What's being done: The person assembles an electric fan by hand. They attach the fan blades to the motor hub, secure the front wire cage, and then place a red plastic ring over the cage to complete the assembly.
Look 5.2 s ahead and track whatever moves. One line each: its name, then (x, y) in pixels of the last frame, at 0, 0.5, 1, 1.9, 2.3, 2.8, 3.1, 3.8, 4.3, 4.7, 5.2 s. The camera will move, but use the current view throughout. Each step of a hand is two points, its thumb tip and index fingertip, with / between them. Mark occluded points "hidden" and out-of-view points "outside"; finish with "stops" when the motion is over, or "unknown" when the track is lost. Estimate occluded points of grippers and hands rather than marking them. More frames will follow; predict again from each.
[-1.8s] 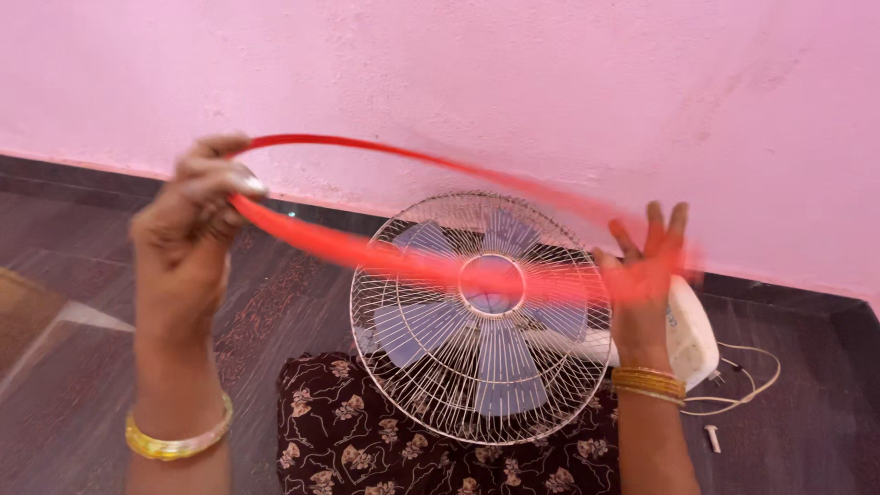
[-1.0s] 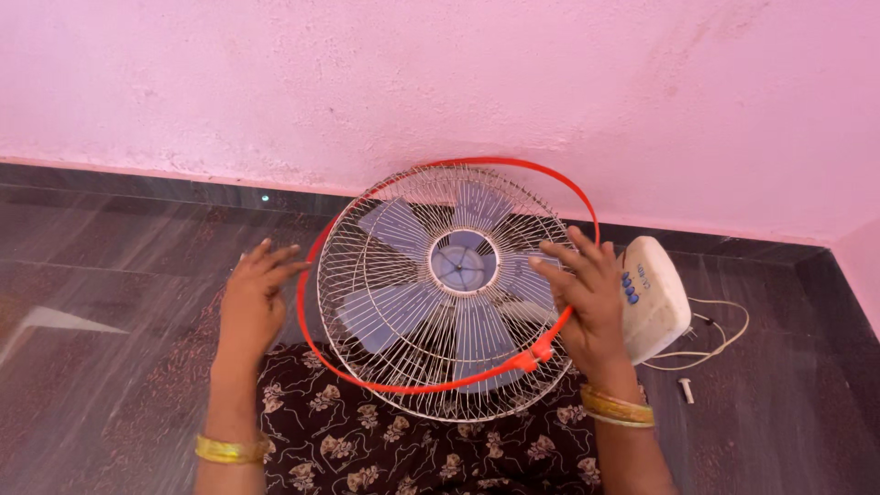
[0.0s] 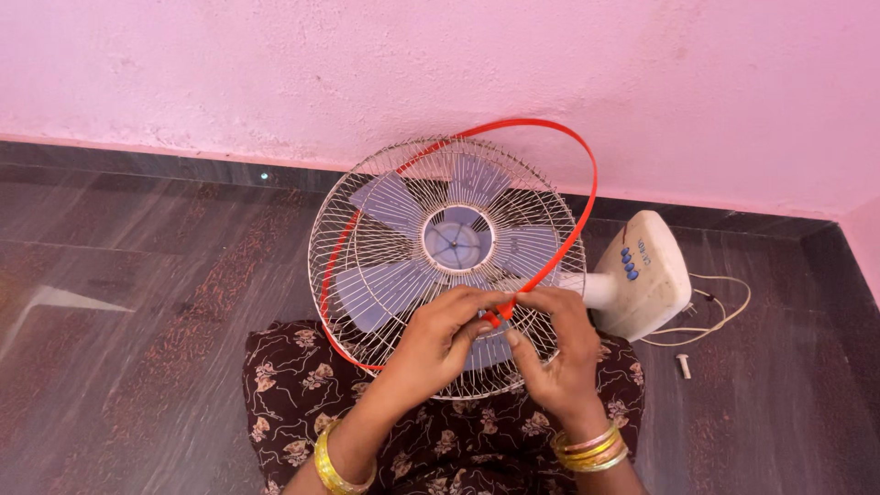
left hand: (487, 327)/(506, 294) (496, 343)/(501, 298) (499, 356)/(488, 322) (478, 336)/(479, 320) (480, 336)/(485, 318) (476, 340)/(503, 307) (479, 341)/(498, 305) (466, 336)/(493, 316) (472, 333)/(481, 313) (470, 354)/(478, 323) (468, 339)/(473, 317)
right hand: (512, 329)/(525, 299) (515, 322)/(520, 309) (525, 331)/(517, 317) (513, 325)/(512, 311) (498, 334)/(510, 315) (503, 337)/(516, 312) (505, 335)/(511, 317) (490, 340)/(504, 320) (485, 338)/(500, 322) (484, 334)/(498, 320) (487, 330)/(489, 319)

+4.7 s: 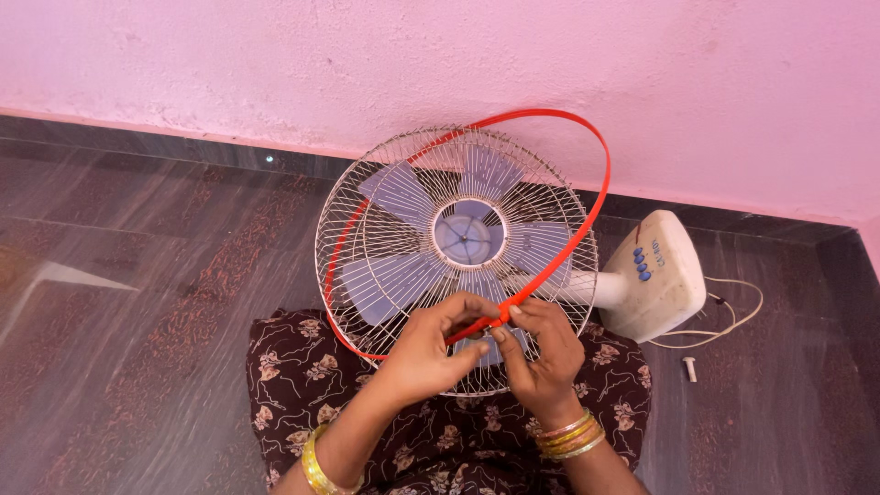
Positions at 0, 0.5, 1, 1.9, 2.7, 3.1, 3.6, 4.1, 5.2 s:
red plastic ring: (546, 274) (543, 272) (538, 268) (525, 253) (532, 255) (536, 253) (544, 242) (532, 238) (518, 254)
left hand: (481, 348)/(490, 317) (479, 333)/(486, 311) (474, 334)/(481, 310) (459, 316)/(467, 297) (479, 310)/(483, 289) (481, 307)/(485, 287) (480, 299)/(488, 277) (464, 297)/(469, 278) (457, 320)/(463, 282)
right hand: (496, 328)/(512, 315) (500, 324)/(503, 314) (495, 332)/(493, 315) (665, 315)/(655, 303) (600, 379)/(607, 362) (608, 401)/(614, 381) (585, 371)/(584, 355) (559, 301)/(552, 296) (569, 209)/(567, 200)

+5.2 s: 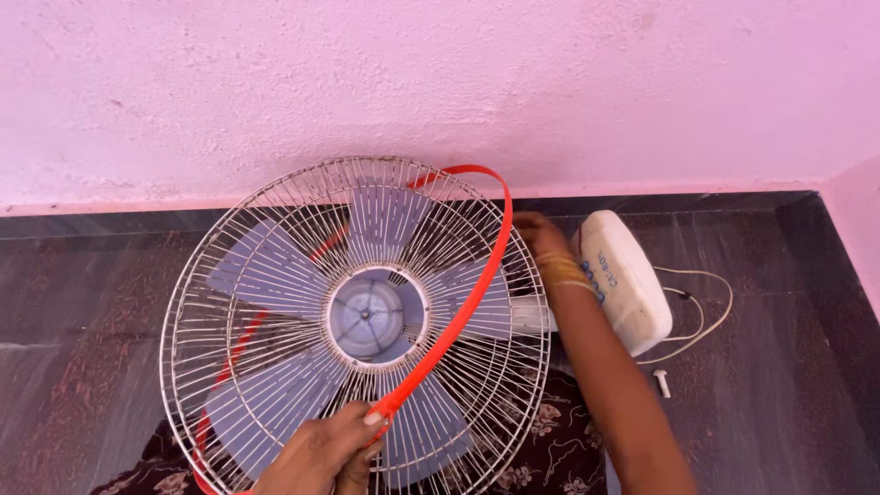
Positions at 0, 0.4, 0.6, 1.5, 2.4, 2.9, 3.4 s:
red plastic ring: (450, 334) (454, 339) (451, 336) (408, 352) (413, 388) (424, 390) (422, 393)
yellow-handled screwdriver: hidden hidden hidden (563, 269) (560, 303) (437, 434) (453, 435)
left hand: (382, 441)/(379, 395) (368, 416)/(375, 448) (371, 442)/(378, 429) (329, 448)/(325, 430) (347, 458)/(344, 438) (347, 464)/(344, 435) (346, 471)/(347, 444)
right hand: (515, 227)/(512, 215) (501, 236)/(499, 229) (503, 231)/(504, 224) (557, 275)/(557, 254) (551, 330)/(547, 303) (459, 454)/(412, 424) (463, 443)/(404, 432)

